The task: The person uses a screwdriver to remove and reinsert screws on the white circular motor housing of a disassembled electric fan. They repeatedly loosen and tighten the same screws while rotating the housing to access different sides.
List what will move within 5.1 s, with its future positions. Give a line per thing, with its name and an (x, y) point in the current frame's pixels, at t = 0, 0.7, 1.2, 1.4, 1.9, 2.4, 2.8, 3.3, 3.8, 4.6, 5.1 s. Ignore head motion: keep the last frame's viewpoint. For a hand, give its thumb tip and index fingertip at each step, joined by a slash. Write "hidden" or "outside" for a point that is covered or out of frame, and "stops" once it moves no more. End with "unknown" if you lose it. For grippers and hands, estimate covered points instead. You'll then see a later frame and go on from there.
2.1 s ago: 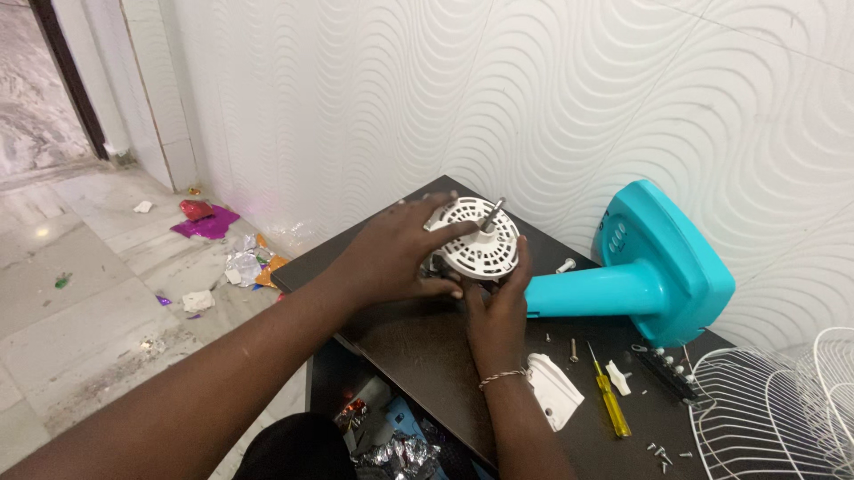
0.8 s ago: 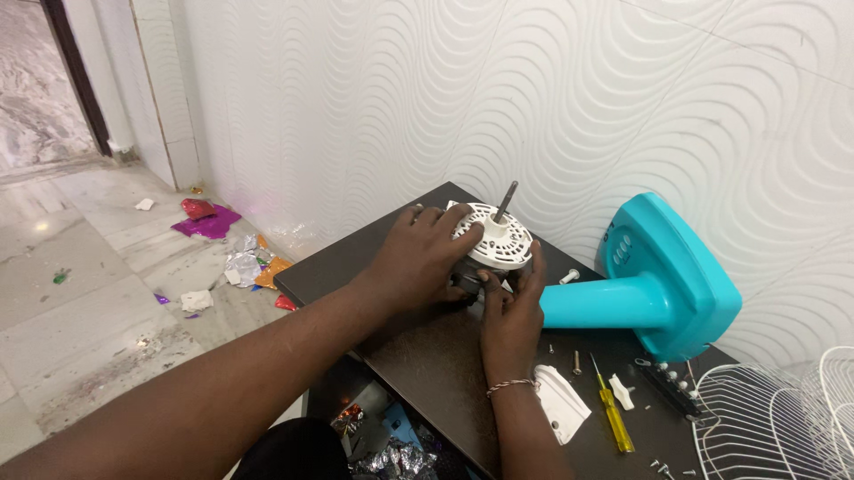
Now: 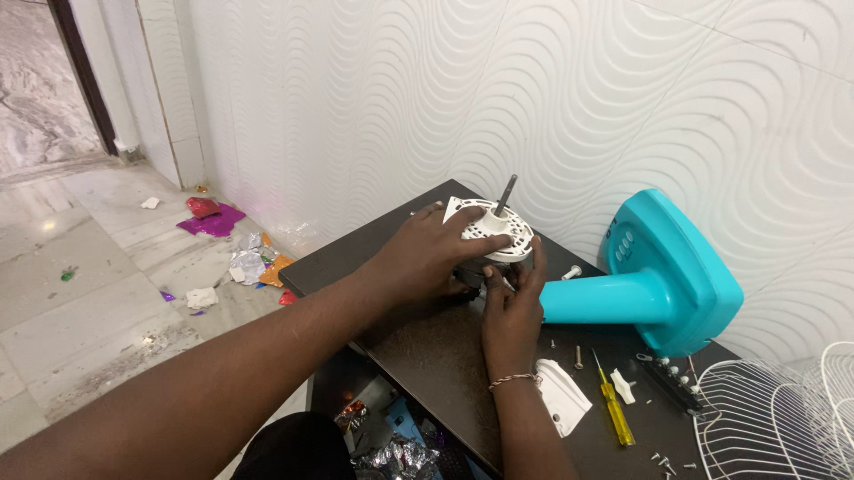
yellow screwdriver: (614, 405) (614, 405) (614, 405) (614, 405) (604, 402) (630, 336) (582, 187) (537, 186) (535, 182) (523, 167) (520, 178)
left hand: (466, 292)/(511, 238) (465, 289)/(516, 245) (464, 294)/(516, 242) (466, 293)/(513, 238) (468, 282)/(510, 228) (465, 269)/(511, 232) (468, 268)/(513, 234) (474, 271)/(514, 236) (477, 267)/(517, 238) (479, 272)/(517, 240) (474, 273)/(511, 238)
right hand: (489, 266)/(537, 235) (494, 270)/(540, 240) (537, 283)/(567, 252) (595, 308)/(600, 310) (601, 422)/(636, 432) (646, 331)/(660, 331) (604, 161)/(594, 167) (540, 161)/(547, 157) (538, 158)/(549, 145) (503, 162)/(523, 132) (530, 146)/(531, 121)

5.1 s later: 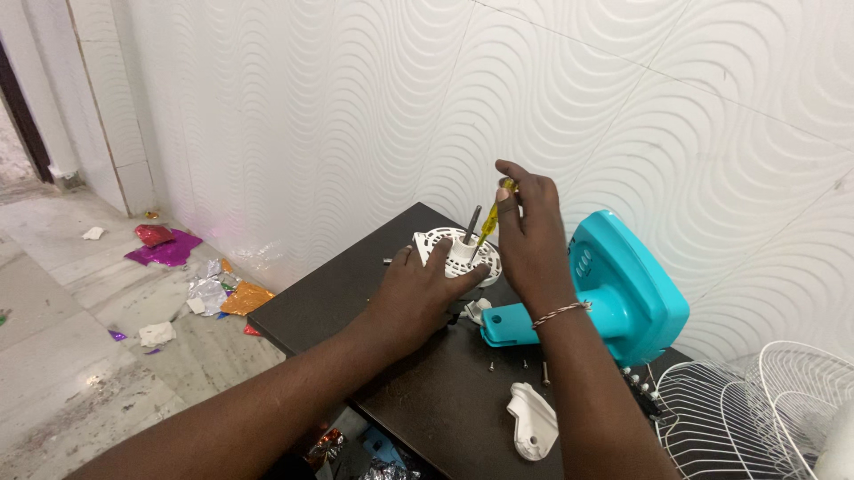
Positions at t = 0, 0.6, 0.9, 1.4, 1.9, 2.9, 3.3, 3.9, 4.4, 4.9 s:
left hand: (451, 302)/(485, 267) (448, 290)/(488, 265) (447, 295)/(487, 266) (446, 298)/(484, 266) (448, 292)/(488, 262) (447, 312)/(457, 234) (445, 316)/(458, 236) (443, 318)/(459, 238) (445, 316)/(459, 234) (444, 320)/(459, 230)
right hand: (498, 185)/(498, 161) (478, 204)/(489, 176) (484, 205)/(491, 161) (484, 203)/(485, 170) (481, 201)/(492, 172) (480, 203)/(496, 167) (488, 195)/(494, 165) (490, 193)/(502, 161) (481, 197)/(495, 173) (473, 203)/(487, 162)

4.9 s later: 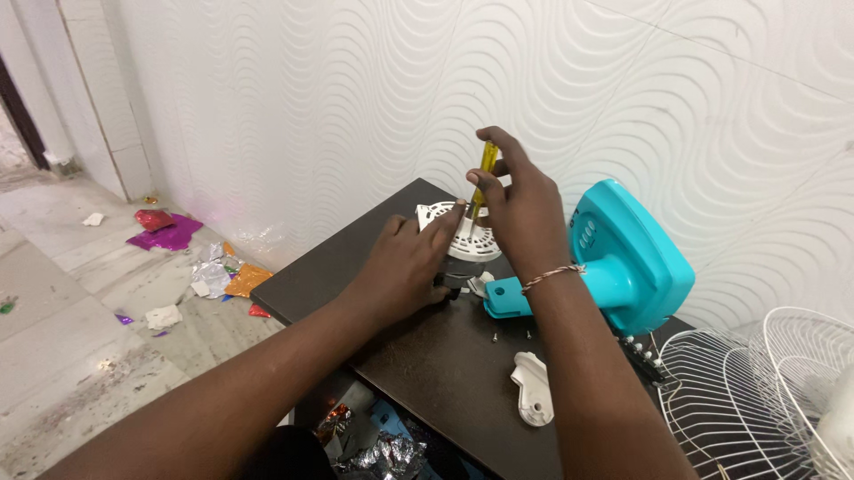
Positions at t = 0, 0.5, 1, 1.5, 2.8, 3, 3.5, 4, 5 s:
right hand: (469, 176)/(482, 133) (477, 180)/(493, 140) (487, 170)/(497, 133) (490, 163)/(495, 133) (488, 157)/(496, 131) (485, 172)/(498, 139) (480, 160)/(489, 133) (477, 166)/(495, 133) (481, 170)/(489, 129)

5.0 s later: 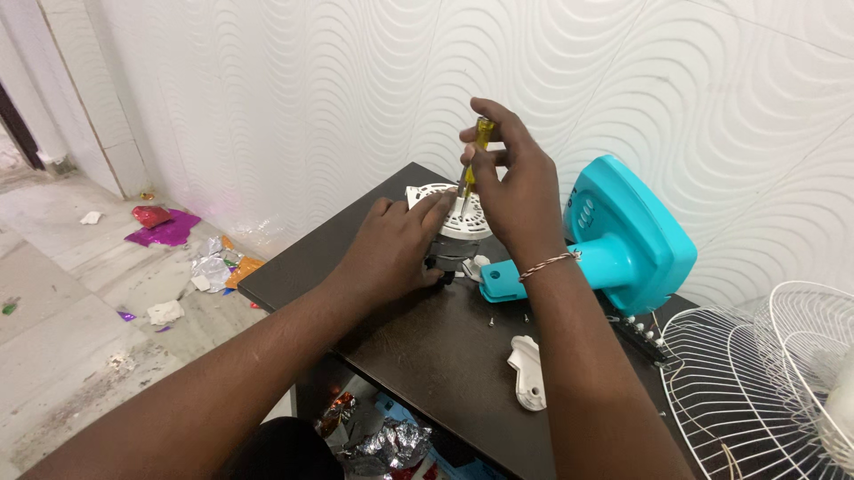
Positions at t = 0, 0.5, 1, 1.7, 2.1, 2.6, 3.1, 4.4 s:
white circular fan motor housing: (452, 220) (450, 221) (450, 221) (452, 221) (451, 220) (450, 221) (449, 227) (450, 270)
yellow screwdriver: (474, 165) (477, 162) (472, 165) (474, 166) (482, 168) (623, 266) (589, 350) hidden
left hand: (436, 281)/(444, 196) (433, 283)/(442, 195) (433, 282)/(443, 195) (432, 283)/(443, 195) (434, 282)/(444, 194) (434, 284)/(443, 195) (428, 290)/(443, 206) (426, 291)/(453, 262)
right hand: (468, 148)/(474, 103) (469, 133)/(485, 101) (467, 134)/(473, 97) (465, 144)/(470, 114) (472, 146)/(483, 122) (614, 264)/(630, 254) (587, 363)/(581, 350) (531, 332)/(525, 322)

